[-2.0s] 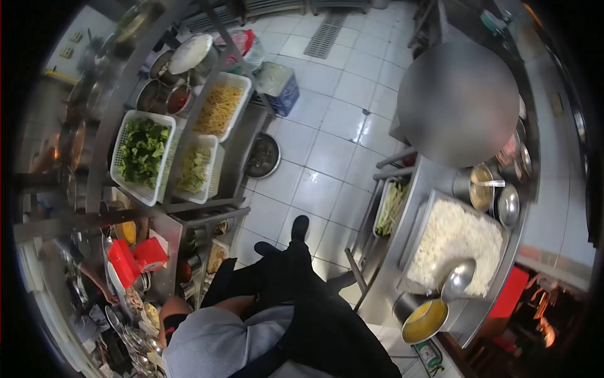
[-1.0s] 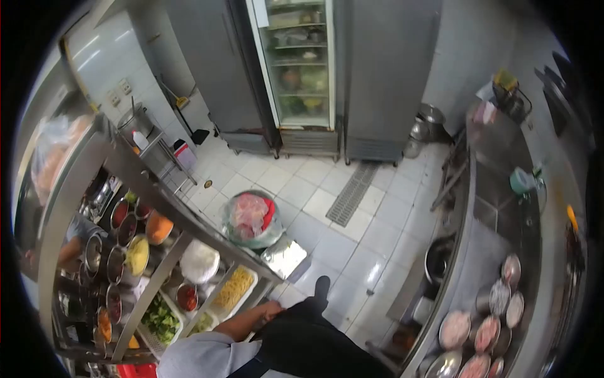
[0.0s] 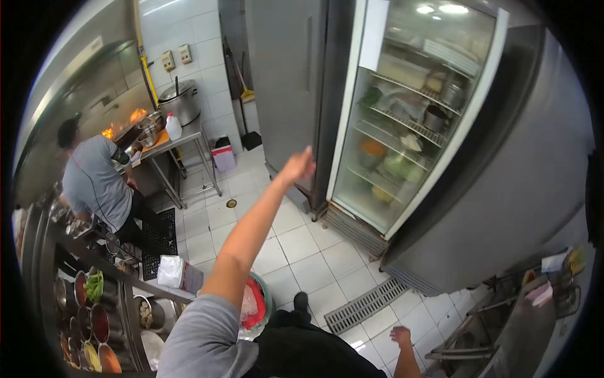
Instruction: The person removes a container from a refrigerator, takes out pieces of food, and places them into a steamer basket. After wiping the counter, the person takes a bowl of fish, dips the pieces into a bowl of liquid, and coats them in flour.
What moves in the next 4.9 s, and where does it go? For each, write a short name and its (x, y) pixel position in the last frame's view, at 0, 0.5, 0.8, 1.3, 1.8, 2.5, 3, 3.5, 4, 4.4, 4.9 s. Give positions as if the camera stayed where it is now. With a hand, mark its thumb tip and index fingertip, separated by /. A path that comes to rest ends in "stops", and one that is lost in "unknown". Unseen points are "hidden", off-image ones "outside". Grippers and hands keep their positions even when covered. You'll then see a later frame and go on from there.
gray refrigerator door: (286, 90) (291, 87) (281, 87) (208, 109) (212, 59) stops
lidded plastic container of pale dumplings: hidden hidden hidden (307, 37) (307, 37) (304, 35) (301, 36) (300, 35) (294, 33) (274, 42) (252, 85)
left hand: (308, 147)/(312, 161) (316, 69)/(302, 70) (291, 72)/(284, 83) (177, 108)/(178, 108) (220, 76)/(219, 71) (273, 36)/(272, 38) (275, 33)/(274, 33) (275, 29)/(274, 33) (267, 35)/(270, 35) (247, 39)/(257, 37) (222, 86)/(229, 84)
right hand: (395, 328)/(391, 328) (355, 277)/(354, 279) (357, 257)/(356, 257) (307, 130)/(305, 129) (295, 55)/(296, 53) (311, 34)/(320, 41) (313, 33)/(322, 36) (313, 27)/(323, 34) (316, 30)/(317, 30) (294, 40)/(304, 39) (263, 98)/(282, 94)

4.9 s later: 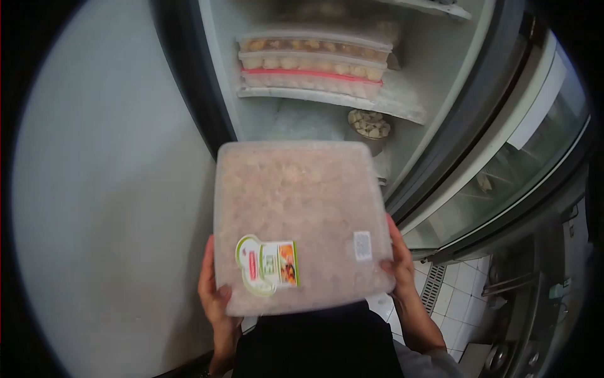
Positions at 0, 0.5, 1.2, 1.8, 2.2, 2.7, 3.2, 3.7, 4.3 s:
lidded plastic container of pale dumplings: (302, 227) (323, 157) (306, 135) (325, 129) stops
clear plastic container of spring rolls and seaweed dumplings: (314, 44) (314, 44) (316, 43) (317, 42) (318, 35) (329, 43) (339, 244) (345, 254) (342, 249)
clear plastic lid with Ezi label: (314, 35) (314, 35) (319, 32) (323, 29) (322, 22) (334, 26) (342, 239) (344, 250) (343, 245)
left hand: (229, 288)/(211, 239) (275, 178)/(267, 155) (290, 147)/(280, 148) (264, 58)/(243, 41) (286, 27)/(256, 22) (263, 22)/(248, 28) (264, 191)/(268, 168) (292, 203)/(300, 186) (282, 198)/(293, 186)
right hand: (383, 268)/(386, 217) (376, 163)/(370, 155) (336, 171)/(339, 157) (417, 43)/(417, 42) (396, 21)/(388, 35) (432, 44)/(417, 39) (416, 287)/(419, 245) (392, 204)/(395, 184) (321, 202)/(331, 181)

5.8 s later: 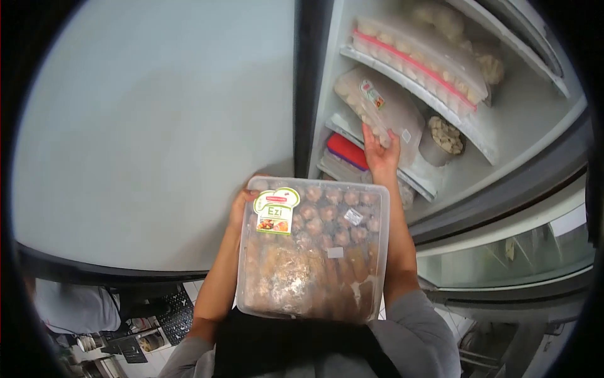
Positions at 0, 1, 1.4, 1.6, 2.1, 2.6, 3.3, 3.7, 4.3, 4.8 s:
lidded plastic container of pale dumplings: (379, 112) (397, 145) (388, 124) (406, 64) (393, 11) stops
clear plastic container of spring rolls and seaweed dumplings: (313, 252) (314, 268) (321, 273) (326, 259) (325, 260) (320, 263) (321, 263) (323, 263) (324, 258) (326, 252)
clear plastic lid with Ezi label: (313, 248) (315, 264) (322, 267) (327, 255) (326, 255) (321, 259) (322, 258) (324, 258) (326, 254) (328, 248)
steel pot of pale food pieces: (441, 142) (441, 142) (441, 142) (441, 142) (441, 142) (419, 122) (412, 130) (426, 140) hidden hidden
left hand: (254, 194)/(267, 179) (248, 209)/(255, 212) (259, 198)/(273, 200) (260, 196)/(275, 196) (261, 198)/(274, 199) (263, 193)/(276, 195) (264, 190)/(276, 194) (264, 190)/(278, 195) (280, 181)/(296, 187) (277, 178)/(292, 177)
right hand: (390, 132)/(381, 125) (437, 199)/(422, 182) (472, 218)/(448, 174) (495, 152)/(461, 111) (436, 75)/(423, 80) (419, 131)/(428, 129) (414, 140)/(425, 140) (438, 159)/(446, 162) unknown

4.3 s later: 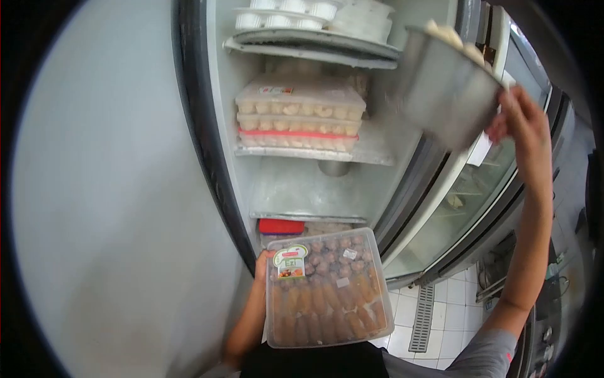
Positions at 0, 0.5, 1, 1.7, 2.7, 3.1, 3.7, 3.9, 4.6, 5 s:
clear plastic container of spring rolls and seaweed dumplings: (327, 291) (326, 287) (321, 288) (314, 286) (307, 280) (308, 278) (305, 278) (301, 278) stops
clear plastic lid with Ezi label: (327, 287) (326, 283) (319, 284) (313, 283) (434, 213) (375, 261) (300, 279) (297, 280) stops
steel pot of pale food pieces: (445, 87) (380, 24) (384, 40) stops
seaweed-wrapped dumpling: hidden hidden hidden hidden (284, 256) (283, 255) (283, 254) (283, 254) (282, 254) (288, 218)
left hand: (270, 252)/(282, 252) (266, 251)/(277, 246) (270, 250)/(280, 243) (272, 246)/(282, 238) (262, 248)/(270, 240) stops
right hand: (501, 96)/(493, 101) (394, 4)/(406, 12) (328, 246)/(331, 234) (288, 258)/(294, 238) (504, 159)/(505, 150) (389, 254)/(387, 252) (368, 237)/(369, 229) (300, 257)/(294, 244) (288, 264)/(271, 249) (283, 229)/(281, 214)

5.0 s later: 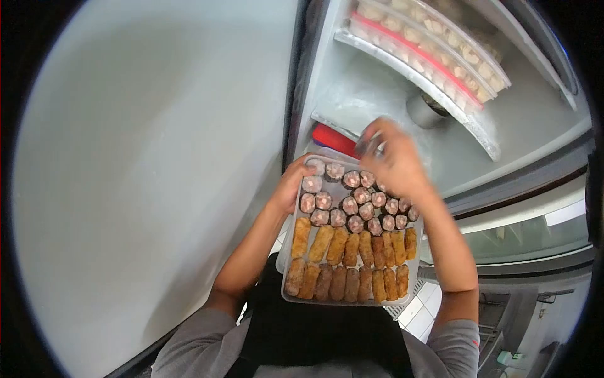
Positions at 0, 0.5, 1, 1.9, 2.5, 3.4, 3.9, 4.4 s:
clear plastic lid with Ezi label: (348, 228) (347, 229) (350, 227) (350, 228) (350, 231) (355, 225) (442, 240) (395, 245)
seaweed-wrapped dumpling: (370, 146) (381, 145) (388, 144) stops
seaweed-wrapped dumpling: (334, 171) (334, 172) (354, 178) (402, 150) stops
pair of seaweed-wrapped dumplings: (313, 176) (313, 176) (316, 175) (315, 175) (324, 174) (397, 131) stops
left hand: (315, 170)/(328, 160) (315, 169)/(329, 161) (317, 168)/(330, 159) (316, 161)/(330, 158) (318, 161)/(333, 158) (302, 168)/(319, 160) (304, 167)/(325, 160) (315, 164)/(338, 162)
right hand: (365, 161)/(369, 138) (360, 172)/(356, 156) (352, 181)/(355, 163) (316, 196)/(328, 165) (323, 183)/(341, 165) (432, 194)/(427, 197) (486, 243)/(481, 244) (473, 238)/(467, 233)

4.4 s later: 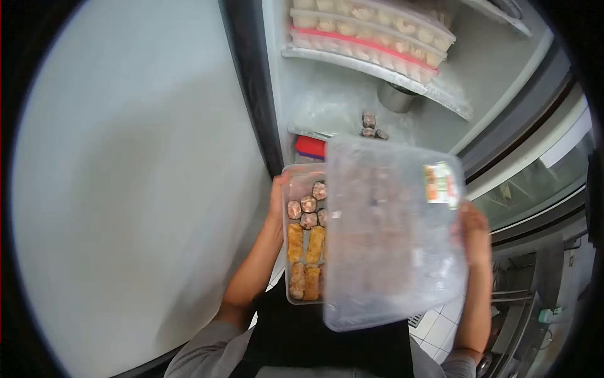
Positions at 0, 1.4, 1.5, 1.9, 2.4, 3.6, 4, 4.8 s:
gray refrigerator door: (137, 189) (137, 189) (137, 189) (137, 189) (137, 189) (137, 189) (137, 189) (416, 265)
clear plastic container of spring rolls and seaweed dumplings: (347, 234) (359, 231) (362, 234) (414, 91) outside stops
clear plastic lid with Ezi label: (394, 232) (357, 226) (359, 227) (399, 70) outside outside outside hidden
seaweed-wrapped dumpling: (368, 132) (368, 132) (368, 132) (368, 132) (368, 132) (370, 122) (375, 113) (476, 320)
seaweed-wrapped dumpling: (381, 134) (381, 134) (381, 134) (381, 134) (381, 134) hidden hidden (472, 331)
pair of seaweed-wrapped dumplings: (369, 119) (369, 119) (369, 119) (369, 119) (369, 119) (370, 112) (375, 107) (485, 318)
left hand: (288, 173)/(312, 166) (313, 225)/(309, 196) (313, 249)/(306, 213) outside/(354, 10) outside/(304, 2) (277, 309)/(275, 305) (273, 295)/(272, 297) (373, 277)/(369, 280)
right hand: (467, 206)/(462, 202) (419, 265)/(409, 241) (424, 268)/(414, 241) (545, 129)/(517, 114) (480, 51)/(480, 38) (369, 125)/(368, 111) (374, 115)/(374, 103) (480, 324)/(484, 313)

